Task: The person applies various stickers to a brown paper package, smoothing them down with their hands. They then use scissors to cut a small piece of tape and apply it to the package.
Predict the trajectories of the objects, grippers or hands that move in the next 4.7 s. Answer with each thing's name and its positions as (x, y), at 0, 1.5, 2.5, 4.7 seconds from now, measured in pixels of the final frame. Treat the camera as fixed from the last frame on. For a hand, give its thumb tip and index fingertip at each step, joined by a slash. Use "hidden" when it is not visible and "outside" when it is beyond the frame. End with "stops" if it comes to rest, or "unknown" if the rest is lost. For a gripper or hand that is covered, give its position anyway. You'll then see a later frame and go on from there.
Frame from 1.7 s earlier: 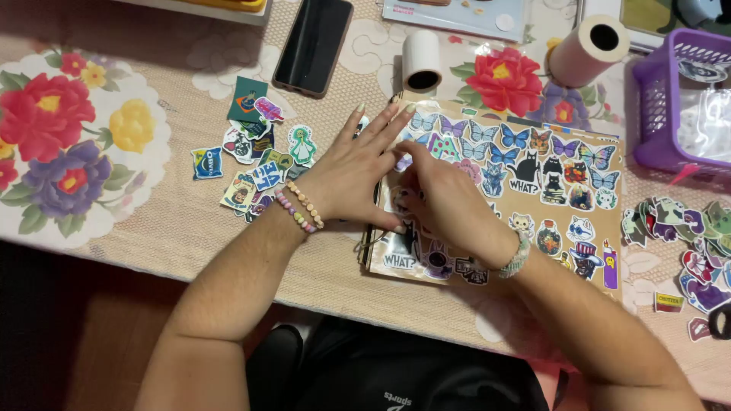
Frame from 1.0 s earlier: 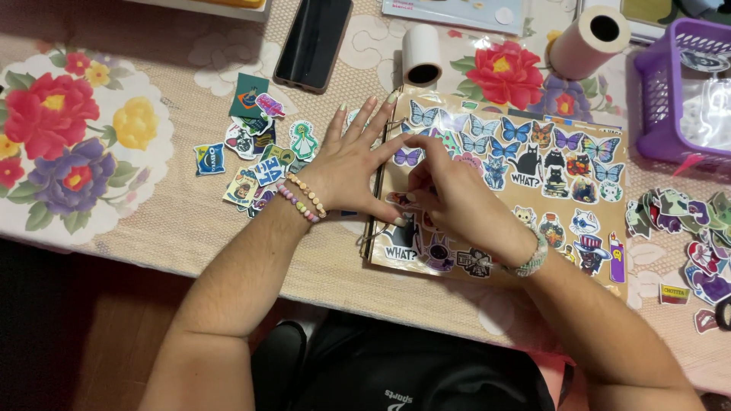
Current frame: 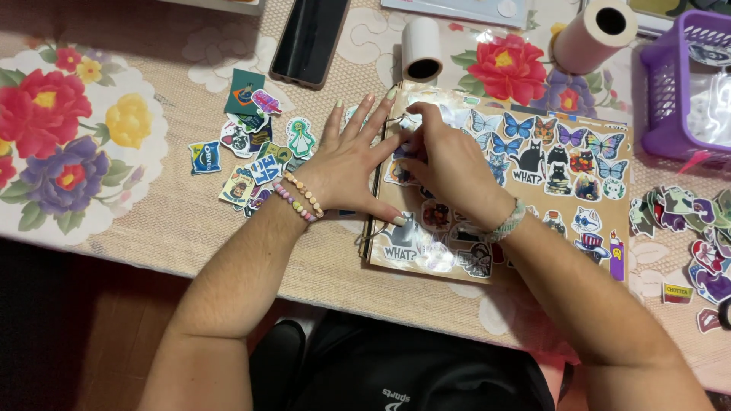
left hand: (405, 224)/(407, 133) (433, 219)/(434, 140) (435, 220)/(433, 139) (442, 223)/(453, 162)
right hand: (415, 168)/(412, 112) (451, 179)/(465, 122) (466, 160)/(484, 100) (504, 45)/(515, 24)

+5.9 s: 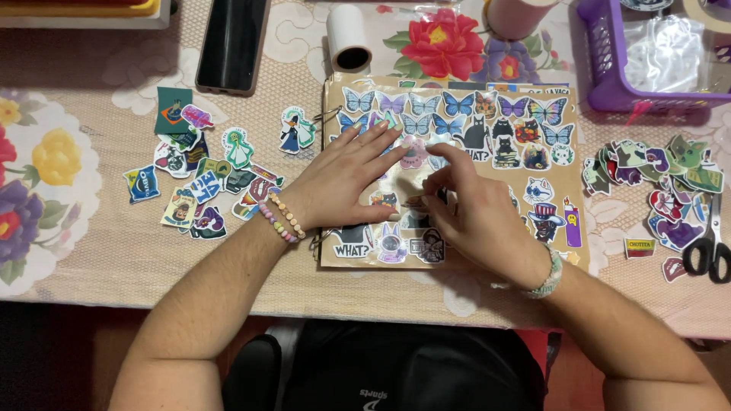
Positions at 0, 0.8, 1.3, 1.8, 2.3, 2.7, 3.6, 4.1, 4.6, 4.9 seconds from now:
black cat WHAT? sticker: (353, 240) (353, 240) (353, 240) (353, 240) (353, 240) (353, 240) (351, 239) (357, 251) (349, 199) (346, 201)
orange cat sticker: (418, 200) (401, 168) (406, 167) hidden hidden hidden hidden hidden hidden hidden
left hand: (396, 219)/(407, 147) (384, 215)/(391, 152) (400, 206)/(393, 192) (368, 240)/(372, 143) (344, 173)/(360, 123) (336, 175)/(364, 146) (338, 279)/(360, 183) (338, 277)/(364, 161) (321, 240)/(335, 128) (320, 240)/(334, 130)
right hand: (432, 201)/(430, 149) (412, 168)/(414, 114) (478, 127)/(508, 71) (402, 211)/(396, 162) (493, 126)/(543, 81) (436, 192)/(440, 151) (362, 227)/(352, 173) (372, 240)/(362, 187) (358, 187)/(359, 137) (358, 190)/(350, 138)

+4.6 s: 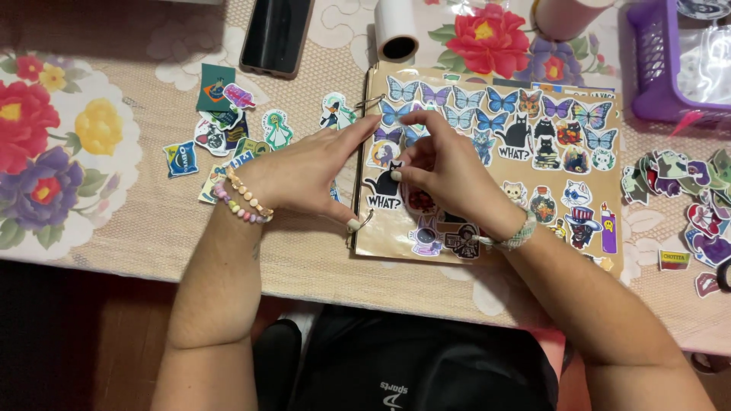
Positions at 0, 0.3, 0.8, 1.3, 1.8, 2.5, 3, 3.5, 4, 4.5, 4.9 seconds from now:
left hand: (355, 227)/(378, 116) (353, 228)/(376, 119) (353, 227)/(376, 121) (391, 213)/(402, 114) (411, 212)/(427, 118) (404, 209)/(417, 117) (403, 209)/(416, 115) (404, 207)/(419, 108) (416, 203)/(438, 163) (463, 237)/(477, 145) (465, 237)/(477, 152)
right hand: (396, 177)/(401, 127) (394, 181)/(393, 128) (396, 181)/(390, 126) (444, 190)/(459, 123) (433, 205)/(440, 138) (438, 203)/(442, 135) (428, 181)/(435, 118) (441, 167)/(478, 94) (572, 168)/(622, 128) (490, 194)/(501, 146) (488, 190)/(501, 132)

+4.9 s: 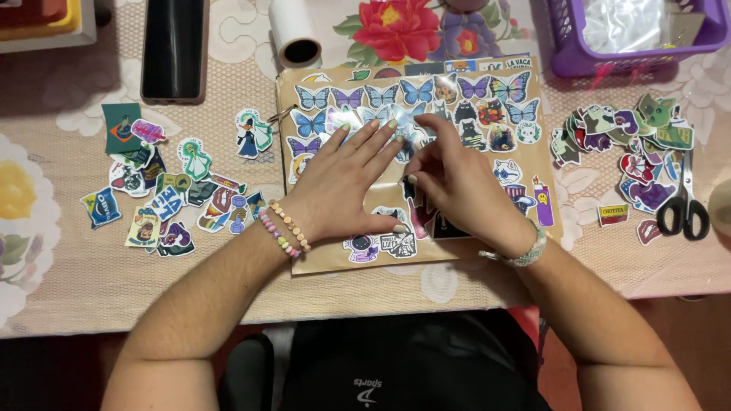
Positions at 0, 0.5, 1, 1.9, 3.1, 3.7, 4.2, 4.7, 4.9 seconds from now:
slim black cat sticker: (409, 188) (417, 181) (411, 99) hidden hidden hidden hidden hidden hidden
cream lucky cat sticker: (440, 188) (440, 188) (440, 188) (440, 188) hidden (454, 185) (449, 173) (397, 168) (394, 164)
left hand: (403, 231)/(400, 143) (404, 231)/(400, 140) (386, 158)/(355, 175) (347, 135)/(327, 153) (395, 243)/(381, 145) (408, 257)/(426, 188) (398, 234)/(410, 163) (363, 202)/(360, 178) (366, 201)/(361, 181)
right hand: (416, 180)/(416, 121) (428, 173)/(437, 111) (430, 95)/(448, 33) unknown

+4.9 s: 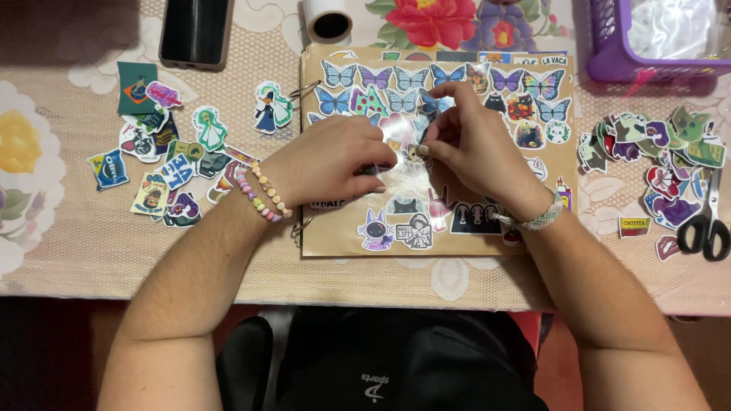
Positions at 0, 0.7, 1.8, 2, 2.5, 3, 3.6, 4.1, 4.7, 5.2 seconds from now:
dark potion bottle sticker: (496, 188) (496, 188) (498, 198) (500, 200) (506, 179) (447, 162) (452, 164) hidden hidden hidden
left hand: (382, 190)/(379, 169) (415, 200)/(396, 178) (481, 223)/(489, 145) (482, 223)/(490, 145) (441, 201)/(454, 83) (439, 237)/(430, 176) (447, 241)/(442, 172) (468, 210)/(462, 164) (523, 219)/(530, 134) (526, 209)/(546, 105)
right hand: (427, 151)/(432, 98) (538, 148)/(584, 98) (508, 193)/(516, 146) (511, 195)/(520, 147) (523, 166)/(546, 113) (450, 148)/(463, 105) (473, 148)/(496, 79) (554, 188)/(580, 137) (540, 177)/(560, 125) (557, 177)/(591, 129)

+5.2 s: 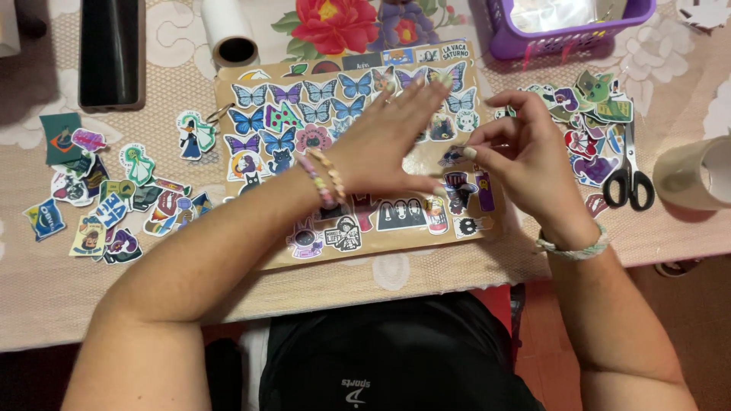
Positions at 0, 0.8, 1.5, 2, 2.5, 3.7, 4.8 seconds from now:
white cat with sunglasses sticker: (453, 155) (396, 150) (402, 148) (402, 148) (402, 148) (402, 148) hidden
cat in top hat sticker: (458, 190) (458, 190) (458, 190) (455, 193) (455, 192) (425, 158) (432, 160)
left hand: (445, 191)/(444, 90) (364, 204)/(372, 167) (405, 193)/(380, 167) (445, 225)/(469, 147) (443, 225)/(469, 149) (382, 210)/(394, 173) (419, 200)/(434, 159)
right hand: (464, 155)/(484, 106) (405, 145)/(407, 90) (483, 150)/(495, 105) (467, 185)/(472, 135) (466, 183)/(468, 133) (433, 144)/(441, 88) (479, 192)/(490, 143)

